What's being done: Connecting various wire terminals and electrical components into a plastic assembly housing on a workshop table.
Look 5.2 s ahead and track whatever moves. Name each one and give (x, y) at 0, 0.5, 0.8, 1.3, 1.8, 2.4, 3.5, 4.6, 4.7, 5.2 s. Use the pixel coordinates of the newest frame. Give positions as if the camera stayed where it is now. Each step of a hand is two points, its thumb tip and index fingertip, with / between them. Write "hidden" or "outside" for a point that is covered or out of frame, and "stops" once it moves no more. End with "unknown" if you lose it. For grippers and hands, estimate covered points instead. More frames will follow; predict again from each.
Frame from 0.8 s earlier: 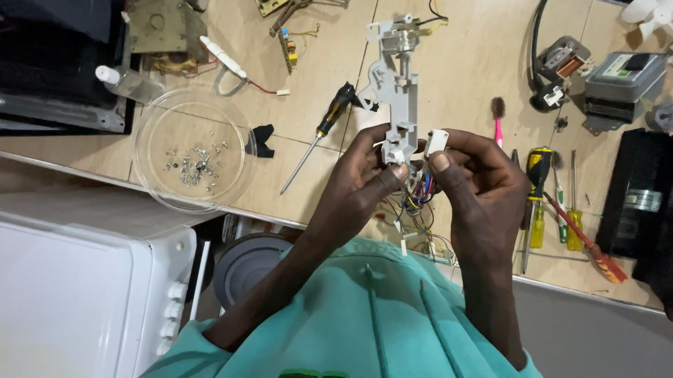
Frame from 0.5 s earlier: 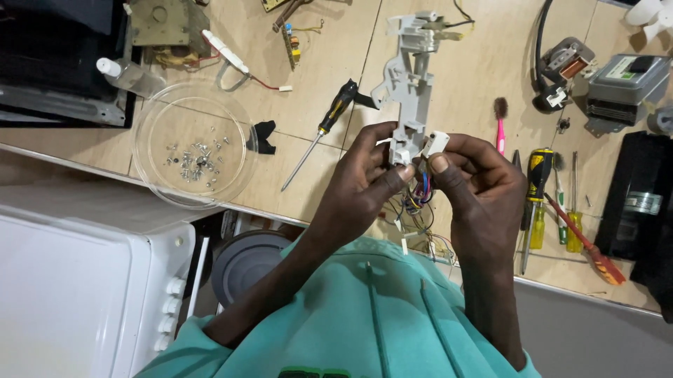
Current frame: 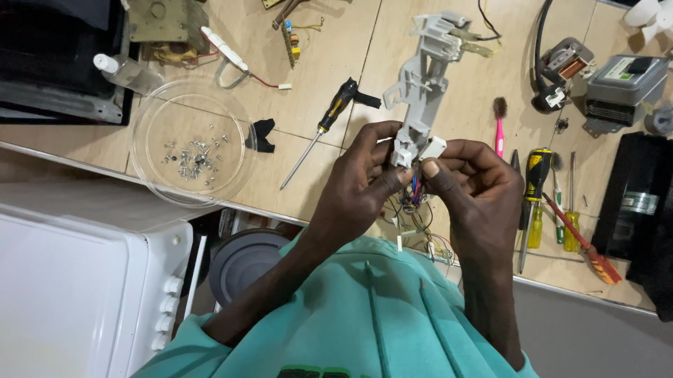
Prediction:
long white plastic latch housing: (425, 90) (427, 89) (435, 90) (433, 91) (428, 95) (458, 118) (426, 106) (427, 105) (423, 106) (419, 107)
small white microswitch: (432, 149) (434, 148) (434, 147) (435, 147) (436, 151) hidden (459, 165) (485, 161) (489, 161) (491, 166)
multicolored wire harness with connectors: (414, 206) (414, 205) (413, 204) (415, 204) (417, 207) (421, 230) (433, 214) (440, 215) (439, 216) (437, 219)
left hand: (411, 172)/(408, 129) (411, 171)/(407, 129) (412, 172)/(408, 133) (413, 173)/(408, 135) (415, 174)/(406, 143) (430, 191)/(401, 147) (427, 189)/(415, 135) (432, 191)/(415, 126) (433, 191)/(414, 129) (430, 195)/(415, 137)
right hand: (426, 167)/(439, 152) (428, 161)/(442, 152) (429, 159)/(440, 148) (431, 163)/(439, 150) (433, 165)/(440, 155) (429, 171)/(435, 161) (458, 183)/(466, 168) (483, 173)/(489, 163) (486, 174)/(494, 163) (461, 181)/(472, 159)

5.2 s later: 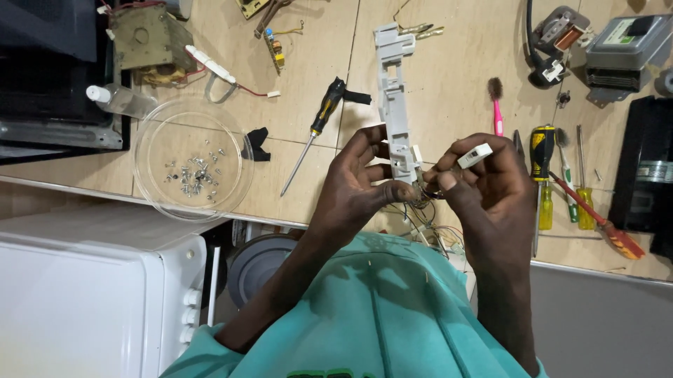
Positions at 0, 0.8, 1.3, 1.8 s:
long white plastic latch housing: (395, 103) (406, 106) (403, 103) (360, 102)
small white microswitch: (474, 156) (475, 182) (458, 179) (474, 180)
left hand: (413, 192)/(398, 133) (411, 183)/(405, 136) (409, 175)/(398, 129) (358, 148)/(385, 119)
right hand: (445, 175)/(455, 150) (416, 185)/(438, 187) (418, 185)/(431, 191) (425, 197)/(444, 195)

